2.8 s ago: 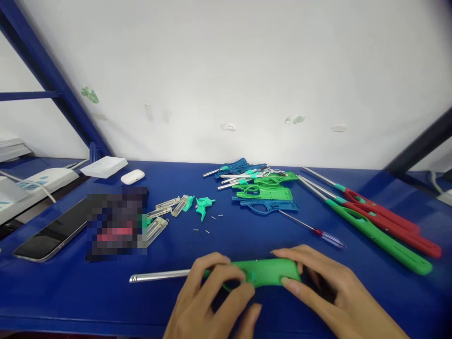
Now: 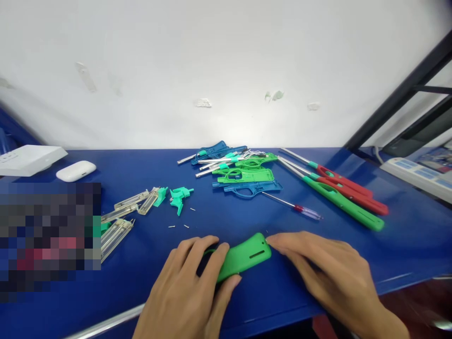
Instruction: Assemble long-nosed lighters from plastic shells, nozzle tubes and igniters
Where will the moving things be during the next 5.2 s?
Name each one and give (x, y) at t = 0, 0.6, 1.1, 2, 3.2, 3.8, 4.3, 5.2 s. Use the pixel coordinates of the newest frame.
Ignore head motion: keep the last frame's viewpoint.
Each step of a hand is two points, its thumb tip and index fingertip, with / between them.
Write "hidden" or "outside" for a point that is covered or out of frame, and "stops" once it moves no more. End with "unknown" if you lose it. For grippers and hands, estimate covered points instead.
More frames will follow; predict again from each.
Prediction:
green long-nosed lighter: (205, 273) (209, 270) (213, 268) (215, 279) (215, 276) stops
screwdriver with red and clear purple handle: (297, 207) (297, 207) (297, 207) (297, 207) (297, 207) hidden hidden (290, 240)
left hand: (228, 269)/(231, 248) (228, 269)/(230, 249) (228, 267)/(231, 248) (229, 298)/(236, 268) (238, 279)/(236, 254) (240, 279)/(237, 254) (238, 278)/(236, 254) (236, 279)/(236, 254)
right hand: (288, 247)/(270, 246) (278, 246)/(266, 215) (274, 246)/(262, 213) (272, 246)/(255, 217) (306, 206)/(309, 193) unknown

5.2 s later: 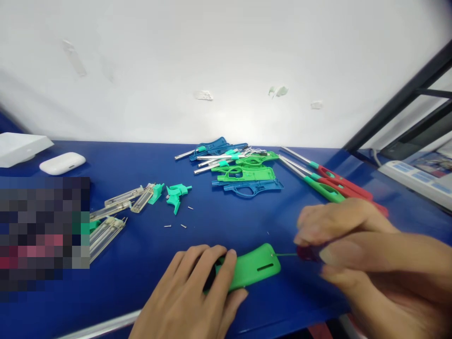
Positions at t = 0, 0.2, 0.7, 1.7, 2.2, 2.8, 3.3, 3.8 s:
screwdriver with red and clear purple handle: (305, 252) (304, 245) (306, 239) (312, 249) (318, 253) (313, 250) (315, 248) (307, 250)
right hand: (310, 235)/(315, 225) (316, 237)/(317, 236) (326, 225)/(323, 229) (329, 240)/(337, 266) (348, 263)/(356, 291) (338, 244)/(327, 248) (319, 238)/(327, 241) (293, 262)/(294, 231)

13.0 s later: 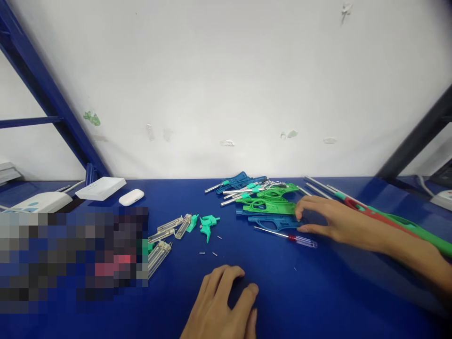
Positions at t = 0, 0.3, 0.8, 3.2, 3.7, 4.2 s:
blue plastic lighter shell half: (278, 222) (278, 222) (278, 221) hidden (284, 302) (284, 302)
metal nozzle tube with teal collar and wired igniter: hidden hidden hidden (250, 180) (258, 206) (274, 259)
right hand: (297, 226)/(298, 221) (298, 224)/(299, 220) (299, 226)/(303, 222) (264, 180)/(263, 175) unknown

